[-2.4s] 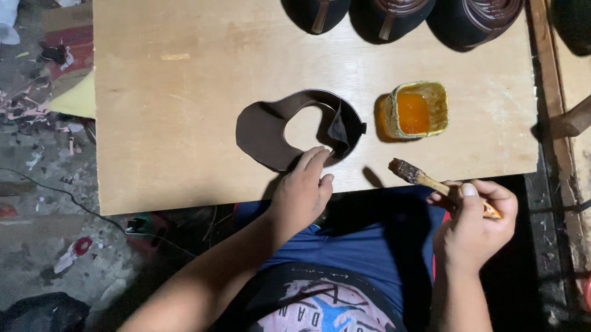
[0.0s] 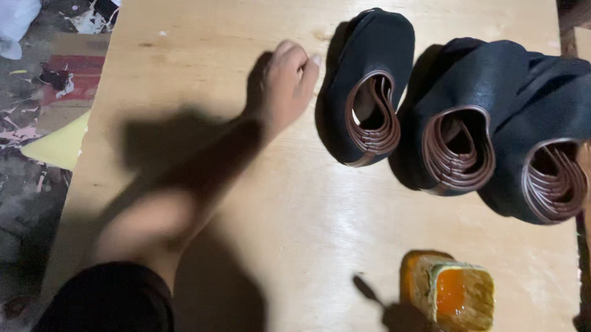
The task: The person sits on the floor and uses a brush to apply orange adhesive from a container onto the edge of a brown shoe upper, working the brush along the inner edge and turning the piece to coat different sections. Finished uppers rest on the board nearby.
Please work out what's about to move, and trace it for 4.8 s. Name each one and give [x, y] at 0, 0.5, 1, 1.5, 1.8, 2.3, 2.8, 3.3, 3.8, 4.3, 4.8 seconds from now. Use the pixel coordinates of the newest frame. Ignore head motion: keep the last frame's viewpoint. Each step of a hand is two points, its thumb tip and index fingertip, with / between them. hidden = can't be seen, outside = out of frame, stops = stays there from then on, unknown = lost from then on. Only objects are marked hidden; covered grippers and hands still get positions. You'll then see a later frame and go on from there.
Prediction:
glue brush with orange handle: hidden outside outside outside outside outside [372, 306] [378, 330] outside outside outside
black shoe upper with brown lining: [371, 83] [371, 83] [371, 83] [352, 92] [351, 93] [360, 129] [270, 167] [254, 238] [305, 243] [304, 261] [307, 254]
left hand: [315, 62]/[301, 73] [346, 211]/[352, 182] [358, 232]/[371, 192] [344, 232]/[357, 189] [342, 230]/[365, 190] [339, 268]/[335, 257] [252, 258]/[263, 268] [300, 329]/[298, 329] outside [375, 319]/[376, 310] [361, 296]/[355, 258]

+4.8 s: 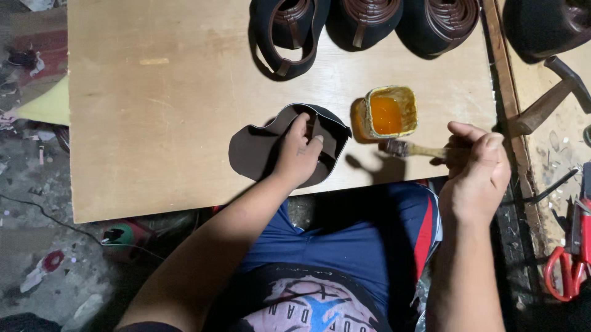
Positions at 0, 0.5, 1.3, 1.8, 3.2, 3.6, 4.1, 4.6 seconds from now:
glue brush with orange handle: [432, 151] [401, 118] [343, 136] [340, 122] [355, 134] [332, 130] [340, 142] [420, 124]
black shoe upper with brown lining: [286, 146] [286, 143] [281, 142] [279, 142] [280, 144] [272, 141] stops
left hand: [322, 136]/[314, 112] [314, 134]/[305, 109] [313, 136]/[302, 108] [314, 137]/[316, 119] [309, 138]/[301, 112] [298, 131]/[298, 127] [300, 129]/[288, 97] [302, 130]/[296, 117]
right hand: [497, 133]/[455, 128] [399, 120]/[406, 110] [340, 133]/[346, 127] [348, 120]/[347, 115] [363, 131]/[362, 127] [332, 134]/[335, 128] [337, 141]/[342, 138] [425, 133]/[431, 133]

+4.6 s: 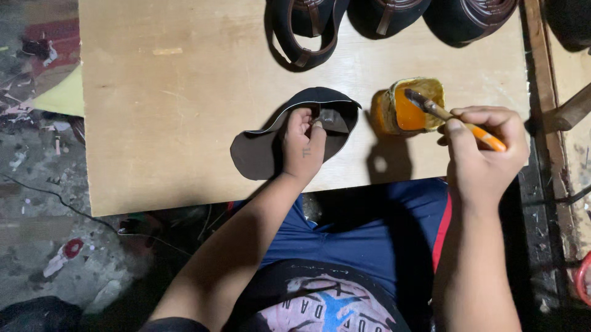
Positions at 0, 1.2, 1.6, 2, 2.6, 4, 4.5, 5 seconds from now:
glue brush with orange handle: [452, 120] [368, 167] [431, 117] [445, 149] [354, 134] [368, 131] [353, 122] [357, 127]
left hand: [320, 123]/[314, 110] [319, 131]/[326, 127] [319, 129]/[327, 124] [318, 128]/[323, 121] [319, 129]/[325, 121] [315, 122]/[318, 119] [316, 122]/[315, 110] [316, 123]/[316, 115]
right hand: [458, 130]/[465, 129] [370, 168]/[375, 166] [426, 114]/[437, 112] [443, 143]/[451, 142] [356, 144]/[358, 138] [371, 131]/[378, 131] [361, 116]/[362, 118] [358, 130]/[363, 125]

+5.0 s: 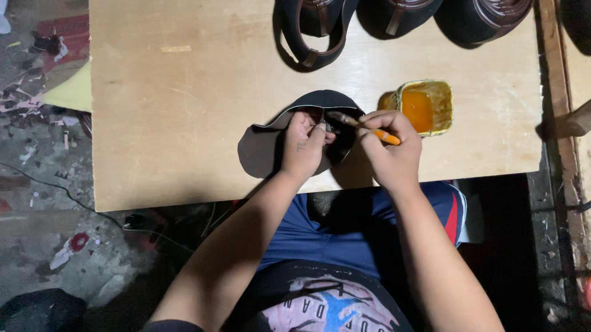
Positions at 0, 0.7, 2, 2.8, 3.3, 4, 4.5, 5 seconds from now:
glue brush with orange handle: [364, 128] [383, 136] [361, 143] [358, 146] [356, 148] [362, 142] [361, 143] [352, 145]
black shoe upper with brown lining: [297, 134] [280, 121] [289, 91] [286, 82] [287, 85] [307, 91] [307, 91] [318, 83]
left hand: [322, 123]/[322, 115] [316, 130]/[316, 120] [244, 192]/[227, 176] [327, 162]/[324, 133] [319, 135]/[319, 125] [332, 214]/[332, 185] [313, 183]/[279, 149] [331, 158]/[289, 120]
right hand: [364, 131]/[370, 127] [386, 131]/[392, 130] [359, 137]/[364, 137] [355, 139]/[361, 143] [355, 144]/[362, 144] [362, 139]/[369, 139] [362, 138]/[370, 139] [355, 148]/[361, 143]

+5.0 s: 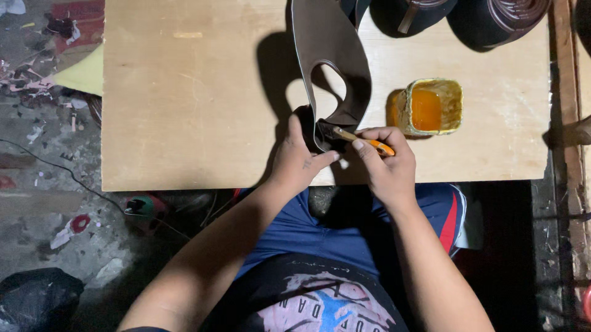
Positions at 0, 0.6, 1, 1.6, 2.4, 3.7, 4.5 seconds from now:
glue brush with orange handle: [358, 140] [429, 121] [446, 114] [363, 150] [352, 149] [489, 109] [352, 144]
black shoe upper with brown lining: [330, 70] [318, 72] [305, 73] [327, 67] [355, 69] [348, 69] [352, 76]
left hand: [336, 153]/[297, 112] [322, 137]/[301, 108] [320, 132]/[304, 106] [316, 120]/[315, 111] [323, 121]/[311, 111] [319, 99]/[292, 83] [330, 115]/[302, 97]
right hand: [360, 143]/[367, 139] [440, 129]/[457, 123] [446, 109]/[457, 101] [363, 160]/[370, 147] [349, 159]/[353, 147] [479, 113]/[492, 110] [347, 153]/[353, 143]

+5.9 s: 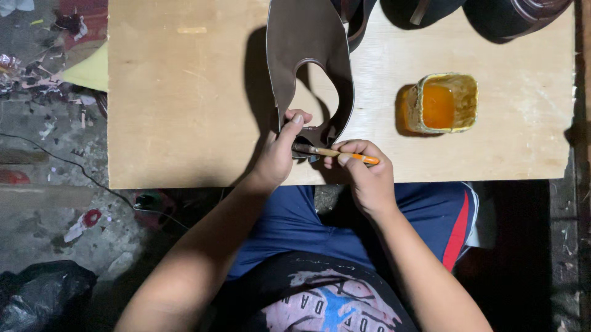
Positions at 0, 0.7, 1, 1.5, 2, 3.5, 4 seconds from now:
glue brush with orange handle: [336, 154] [367, 169] [366, 170] [371, 172] [358, 157] [500, 159] hidden
black shoe upper with brown lining: [311, 72] [352, 85] [363, 98] [356, 92] [337, 90] outside hidden
left hand: [296, 119]/[305, 122] [314, 110]/[301, 110] [324, 127]/[302, 117] [319, 126]/[301, 120] [308, 132]/[316, 137] outside unknown
right hand: [343, 157]/[340, 151] [363, 175]/[367, 168] [366, 167]/[368, 167] [375, 168]/[378, 170] [363, 161]/[365, 156] [552, 144]/[547, 140] unknown

